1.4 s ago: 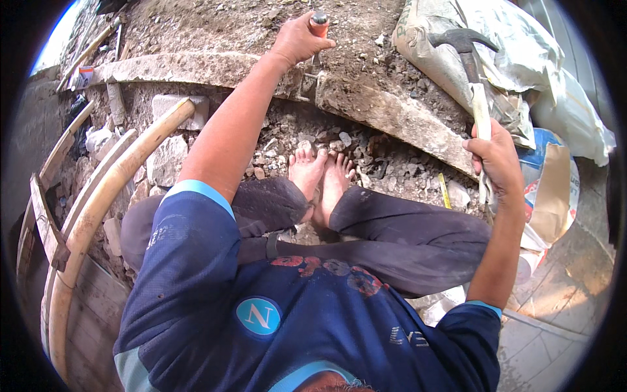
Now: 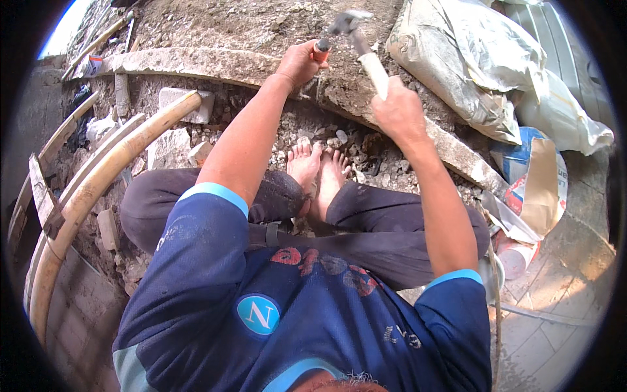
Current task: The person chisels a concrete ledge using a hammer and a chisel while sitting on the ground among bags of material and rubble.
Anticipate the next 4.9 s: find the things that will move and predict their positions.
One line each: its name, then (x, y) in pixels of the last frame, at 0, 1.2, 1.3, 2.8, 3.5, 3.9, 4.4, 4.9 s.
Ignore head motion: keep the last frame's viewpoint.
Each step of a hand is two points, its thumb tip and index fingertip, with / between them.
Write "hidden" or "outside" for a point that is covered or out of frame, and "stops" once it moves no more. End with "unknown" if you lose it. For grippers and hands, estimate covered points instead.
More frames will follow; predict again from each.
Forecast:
claw hammer with white handle: (370, 64) (413, 6) (408, 17) (398, 17) (405, 5) (394, 18) (377, 27) outside
right hand: (380, 93)/(392, 90) (395, 51)/(400, 41) (391, 55)/(398, 45) (396, 53)/(398, 49) (391, 39)/(395, 37) (392, 43)/(395, 42) (395, 49)/(396, 46) (397, 27)/(398, 29)

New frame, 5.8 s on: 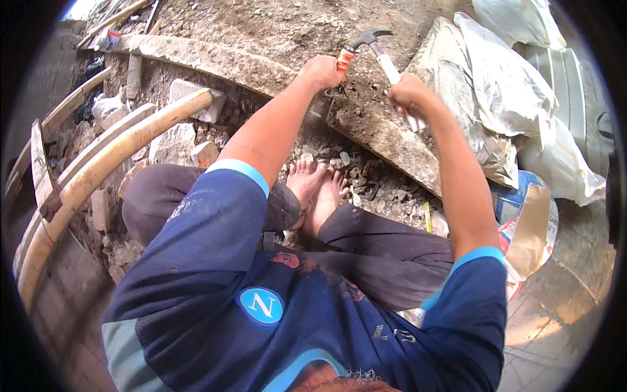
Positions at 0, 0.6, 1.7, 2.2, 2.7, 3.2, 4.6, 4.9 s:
claw hammer with white handle: (388, 67) (437, 38) (440, 40) (385, 69) (395, 54) (424, 41) (485, 161) (485, 161)
chisel with orange handle: (341, 67) (343, 67) (344, 68) (337, 68) (337, 69) (339, 70) (334, 82) (330, 72)
right hand: (404, 81)/(406, 80) (413, 61)/(411, 60) (413, 68)/(413, 69) (403, 88)/(403, 89) (405, 82)/(405, 81) (403, 75)/(404, 78) (466, 196)/(472, 191) (467, 196)/(474, 191)

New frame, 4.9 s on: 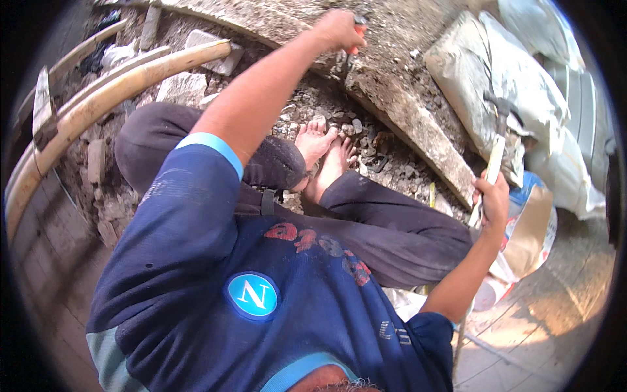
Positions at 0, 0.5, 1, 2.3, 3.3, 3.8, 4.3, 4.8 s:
claw hammer with white handle: (498, 149) (496, 152) (491, 149) (476, 151) (461, 158) (458, 158) (451, 159) (456, 161)
chisel with orange handle: (357, 39) (373, 40) (365, 39) hidden hidden (328, 29) (333, 55) (331, 55)
left hand: (365, 42)/(355, 37) (375, 47)/(372, 40) (371, 39)/(370, 33) outside outside (335, 11)/(326, 14) (343, 52)/(335, 51) (342, 47)/(332, 48)
right hand: (477, 181)/(484, 177) (478, 181)/(485, 177) (475, 180)/(482, 176) (471, 185)/(478, 180) (463, 186)/(469, 182) (461, 189)/(470, 181) (456, 194)/(467, 180) (458, 194)/(469, 182)

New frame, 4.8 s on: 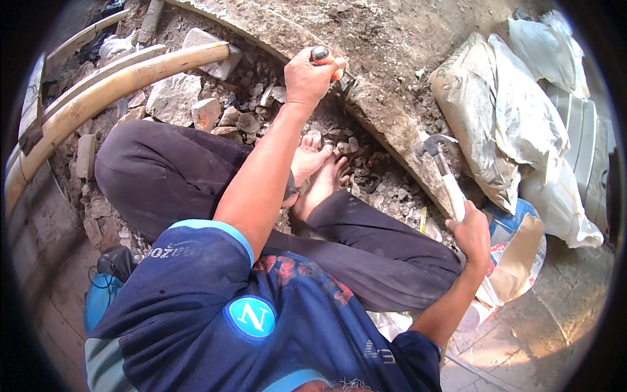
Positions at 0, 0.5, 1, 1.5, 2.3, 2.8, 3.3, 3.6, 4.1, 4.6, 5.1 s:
claw hammer with white handle: (452, 188) (453, 182) (456, 111) (418, 108) (419, 110) (415, 108) (399, 96) (389, 62) (389, 68) (413, 43) (482, 79)
right hand: (451, 222)/(463, 210) (450, 215)/(463, 206) (435, 134)/(440, 136) (399, 137)/(412, 139) (403, 135)/(413, 139) (400, 135)/(411, 137) (396, 121)/(412, 121) (400, 102)/(410, 97) (414, 98)/(419, 90) (419, 91)/(428, 83) (457, 130)/(472, 116)

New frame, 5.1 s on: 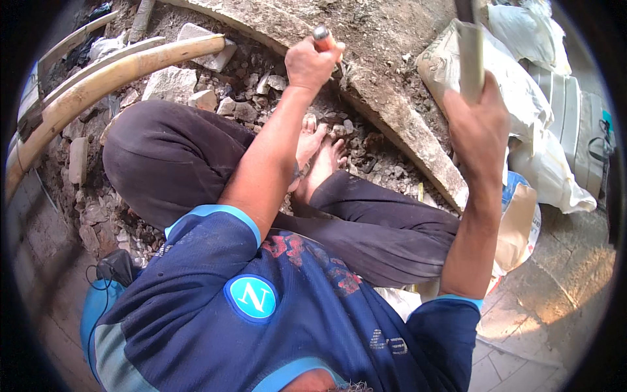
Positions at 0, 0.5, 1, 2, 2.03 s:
claw hammer with white handle: (470, 54) (467, 119) (456, 118) (437, 103) (436, 101)
left hand: (343, 46)/(331, 50) (347, 20)/(337, 33) (341, 30)/(327, 20) (347, 30)/(338, 40) (348, 29)/(339, 40)
right hand: (453, 97)/(464, 86) (443, 148)/(450, 142) (433, 147)/(442, 142) (419, 133)/(427, 133) (419, 132)/(427, 132)

